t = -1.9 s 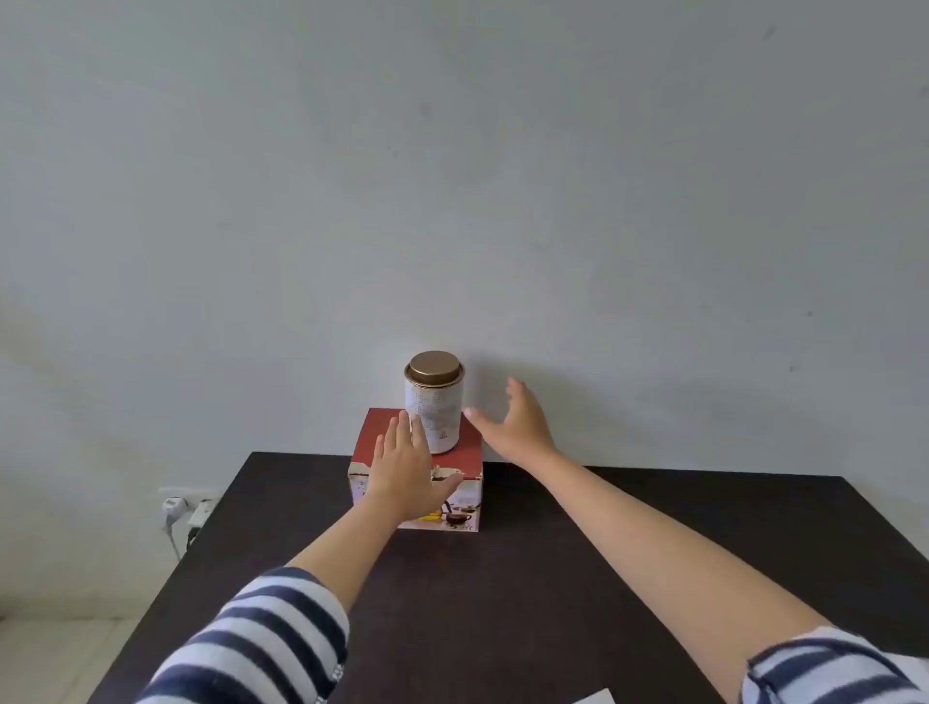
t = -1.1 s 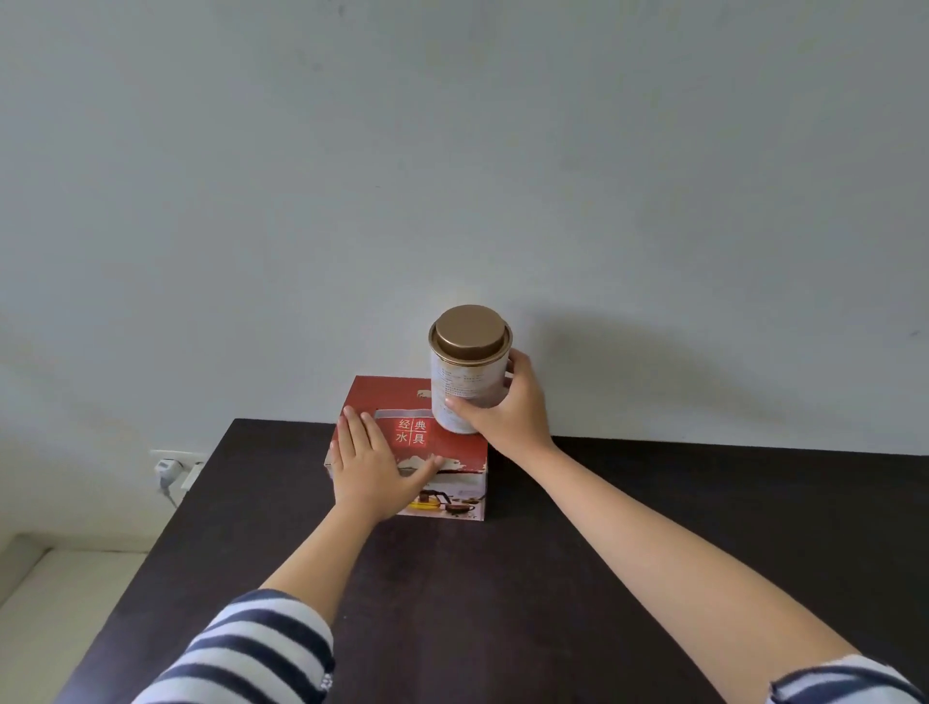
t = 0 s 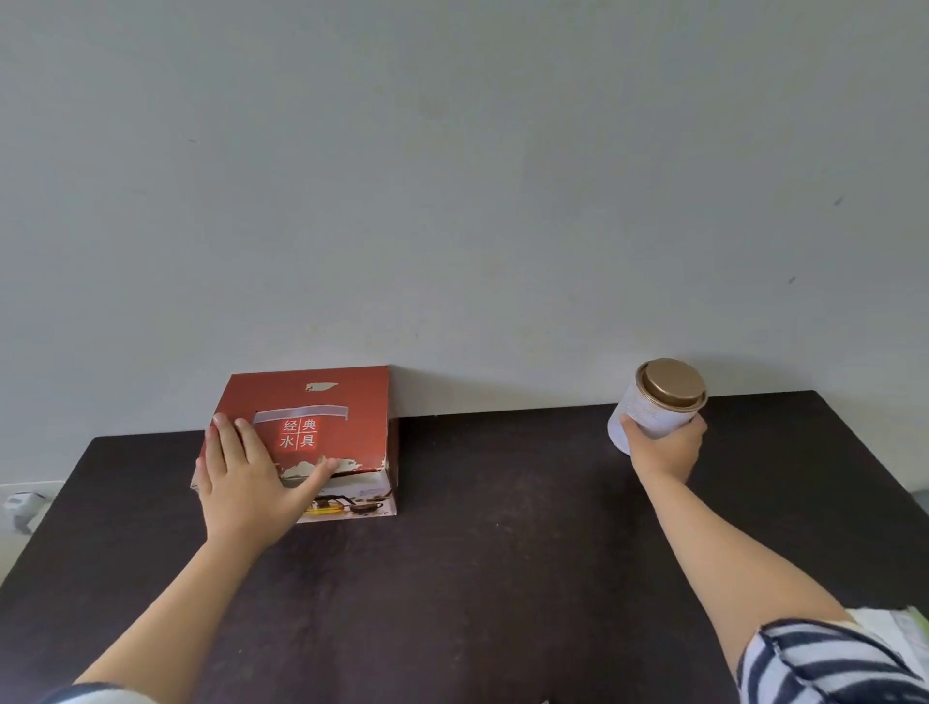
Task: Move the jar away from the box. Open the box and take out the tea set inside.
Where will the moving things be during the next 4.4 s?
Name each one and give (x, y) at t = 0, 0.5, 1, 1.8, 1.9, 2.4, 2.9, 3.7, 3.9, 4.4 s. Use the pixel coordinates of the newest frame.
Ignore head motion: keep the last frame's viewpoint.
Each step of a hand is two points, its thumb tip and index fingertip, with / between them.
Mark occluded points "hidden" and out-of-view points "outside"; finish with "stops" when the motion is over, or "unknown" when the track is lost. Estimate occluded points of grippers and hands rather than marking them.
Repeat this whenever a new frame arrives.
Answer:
white jar with gold lid: (658, 406) (687, 397) stops
red cardboard tea set box: (305, 441) (305, 441) (305, 441) (308, 446) (307, 447) (307, 499) (307, 536) (305, 537) (302, 540) (289, 556)
left hand: (333, 461)/(242, 423) (332, 460)/(240, 423) (332, 460)/(239, 423) (313, 466)/(199, 432) (313, 466)/(197, 438) (310, 540)/(172, 515) (261, 583)/(159, 553) (267, 592)/(164, 556) (275, 599)/(151, 563) (221, 544)/(79, 519)
right hand: (620, 419)/(687, 410) (663, 434)/(702, 431) (601, 428)/(645, 431) (348, 478)/(362, 434) (350, 476)/(366, 432) (355, 544)/(371, 494) (333, 630)/(336, 592) (310, 646)/(315, 608) (317, 640)/(318, 593) (328, 561)/(381, 479)

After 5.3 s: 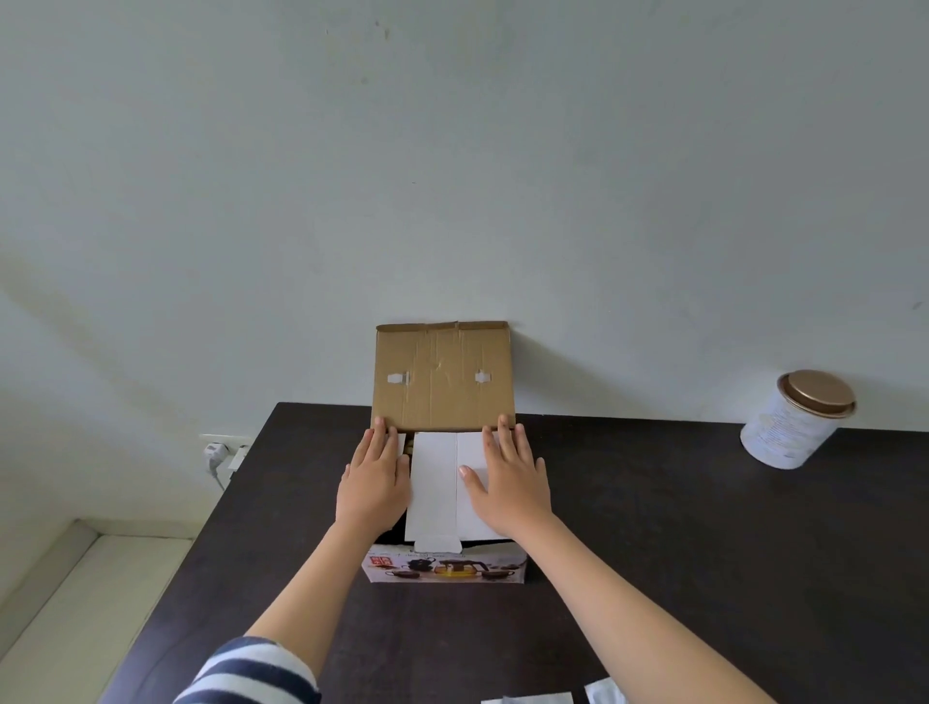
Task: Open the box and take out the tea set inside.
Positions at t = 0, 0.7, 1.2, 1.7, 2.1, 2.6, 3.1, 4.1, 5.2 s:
red cardboard tea set box: (444, 486) (445, 521) (443, 519) (445, 530) (445, 525) stops
pair of round bamboo coasters: hidden hidden hidden (485, 502) (485, 502) (485, 502) (485, 502) (482, 501) (639, 493)
left hand: (403, 451)/(392, 424) (386, 482)/(389, 451) (391, 486)/(388, 451) (395, 484)/(391, 451) (395, 484)/(391, 451) (412, 491)/(389, 451) (377, 484)/(356, 445) (432, 504)/(357, 469) (430, 504)/(357, 471)
right hand: (463, 464)/(488, 423) (405, 557)/(467, 481) (398, 556)/(449, 481) (586, 492)/(555, 464) (545, 540)/(560, 497) (490, 526)/(516, 482) (494, 533)/(514, 486) (463, 535)/(498, 454) (610, 512)/(658, 479)

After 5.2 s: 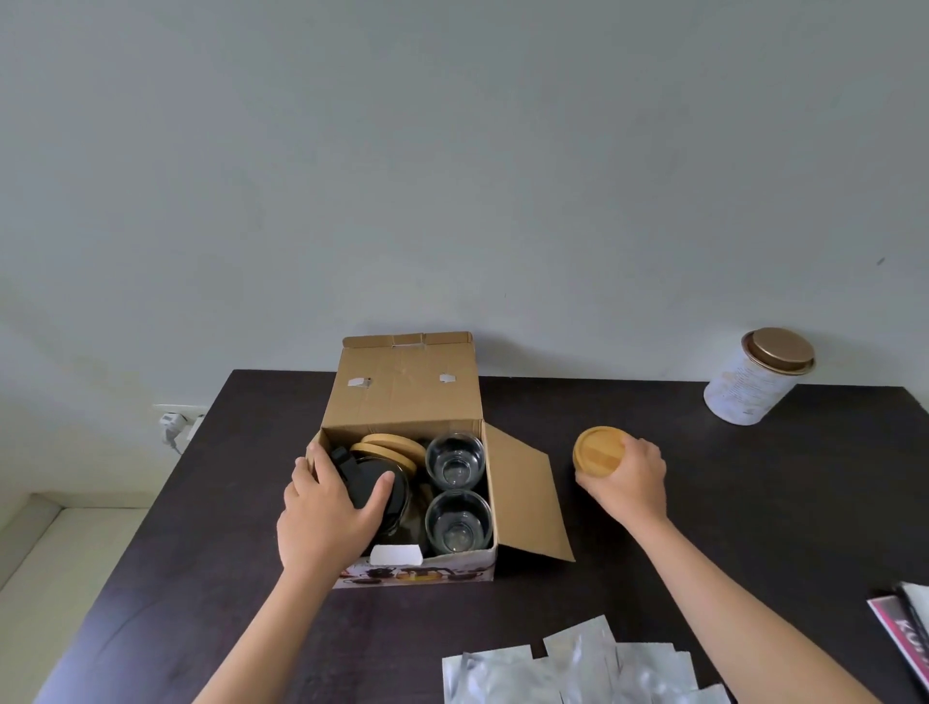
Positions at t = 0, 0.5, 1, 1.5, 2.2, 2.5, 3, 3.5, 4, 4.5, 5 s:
pair of round bamboo coasters: (602, 453) (592, 420) (584, 393) stops
glass cup with black handle: (459, 524) (459, 524) (459, 524) (454, 524) (442, 510) (474, 458) (608, 473) (660, 411) (676, 382) (692, 375) (687, 383)
right hand: (573, 473)/(621, 439) (566, 434)/(608, 415) (553, 408)/(600, 385) (435, 496)/(457, 454) (419, 520)/(451, 474) (445, 466)/(484, 422) (588, 477)/(624, 448) (645, 411)/(676, 402) (663, 383)/(676, 372) (659, 372)/(679, 361) (473, 443)/(479, 412)

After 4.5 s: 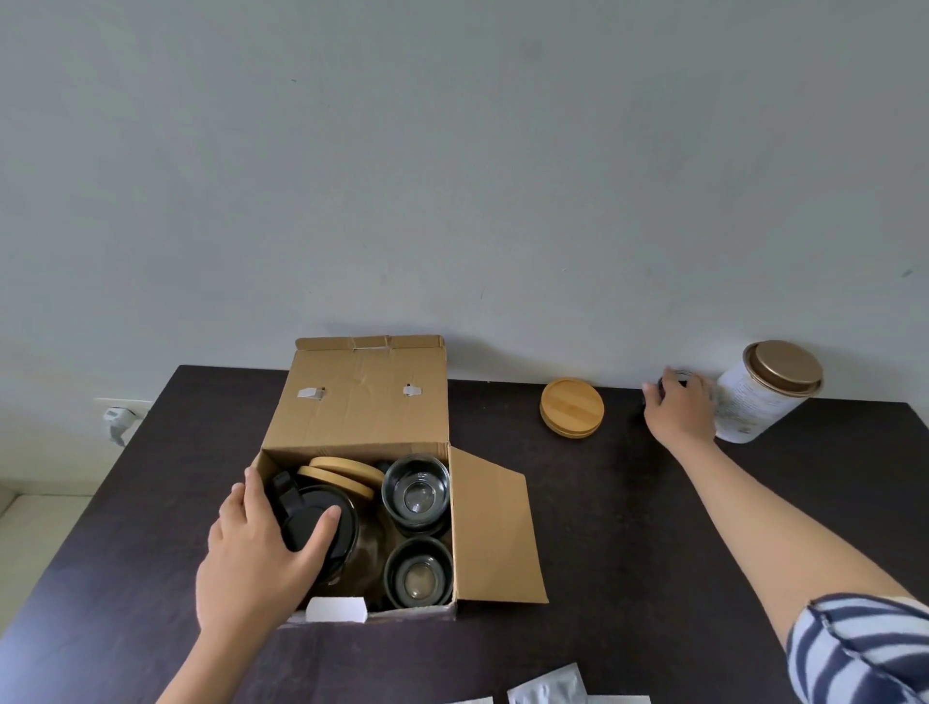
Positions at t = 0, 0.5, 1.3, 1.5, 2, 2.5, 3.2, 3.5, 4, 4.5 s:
glass cup with black handle: (417, 492) (417, 492) (423, 470) (509, 468) (651, 491) (682, 448) (697, 454) stops
glass cup with black handle: hidden hidden (419, 506) (419, 506) (419, 506) (419, 506) (419, 506) (419, 506) (390, 508) (392, 508)
right hand: (649, 384)/(671, 371) (431, 480)/(442, 440) (394, 494)/(441, 423) (483, 492)/(519, 434) (644, 517)/(659, 468) (704, 463)/(674, 405) (571, 479)/(574, 414) (403, 490)/(409, 440) (394, 516)/(402, 483) (376, 517)/(396, 470)

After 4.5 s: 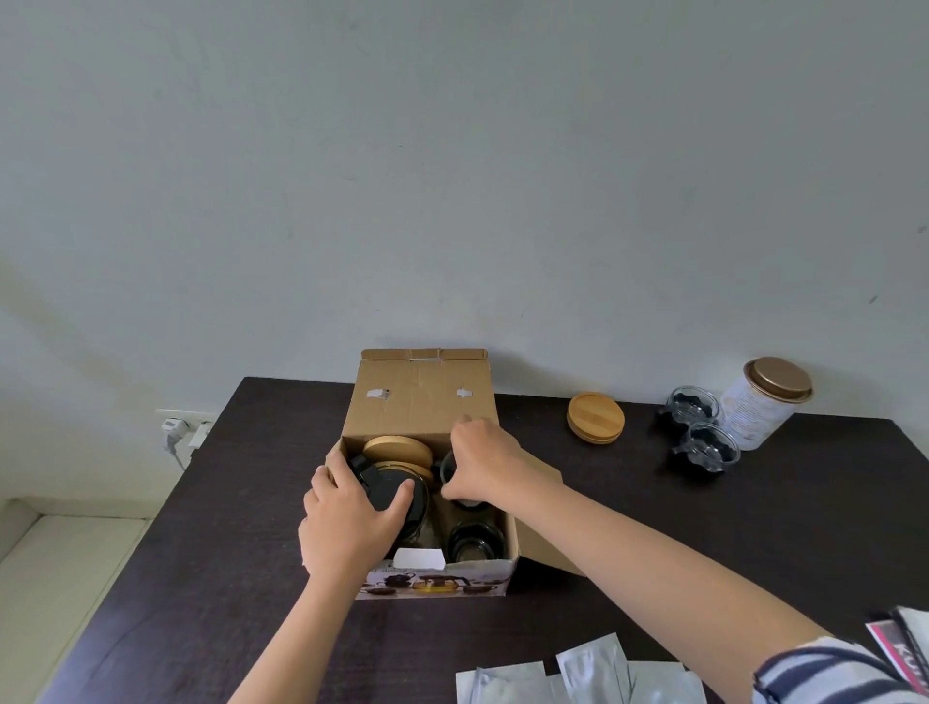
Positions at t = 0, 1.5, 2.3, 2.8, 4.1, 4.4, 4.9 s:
glass cup with black handle: (462, 479) (715, 496) (728, 494) stops
glass cup with black handle: (475, 544) (475, 544) (475, 544) (463, 545) (740, 580) (794, 563) (788, 491)
right hand: (446, 489)/(461, 451) (734, 512)/(701, 461) (463, 499)/(465, 456) (464, 546)/(466, 531) (712, 576)/(740, 550) (773, 561)/(796, 524) (761, 485)/(804, 484)

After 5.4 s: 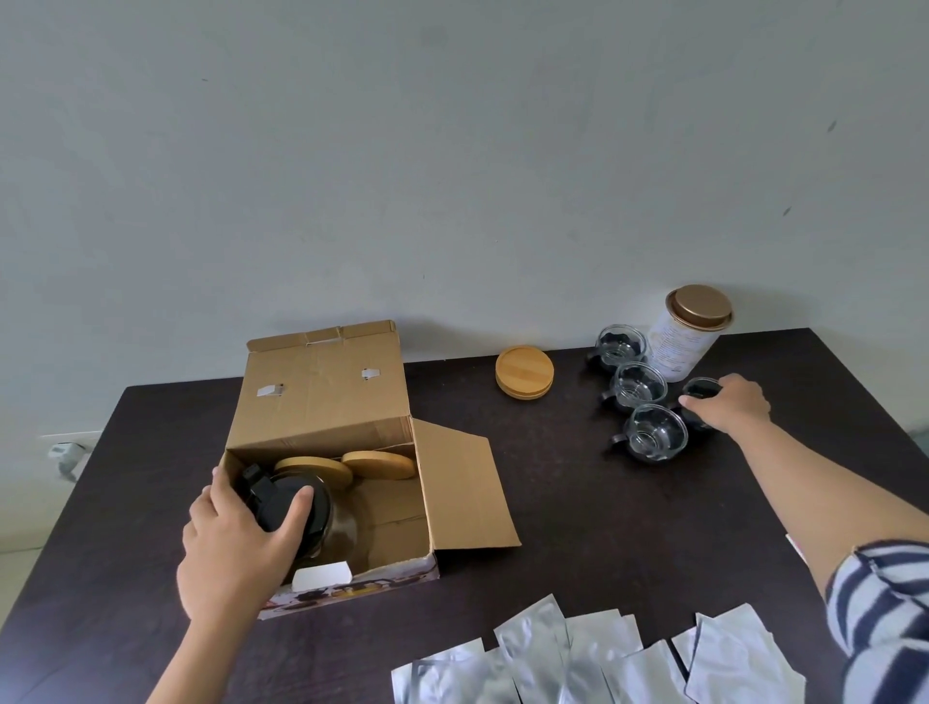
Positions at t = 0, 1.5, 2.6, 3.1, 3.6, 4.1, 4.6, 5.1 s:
pair of round bamboo coasters: (347, 467) (338, 465) (310, 461) (326, 435) (535, 445) (542, 451) (541, 439) (536, 426)
right hand: (675, 398)/(716, 394) (363, 451)/(360, 445) (283, 445)/(349, 452) (298, 413)/(359, 421) (506, 435)/(553, 450) (511, 481)/(580, 450) (518, 471)/(578, 440) (508, 458)/(571, 422)

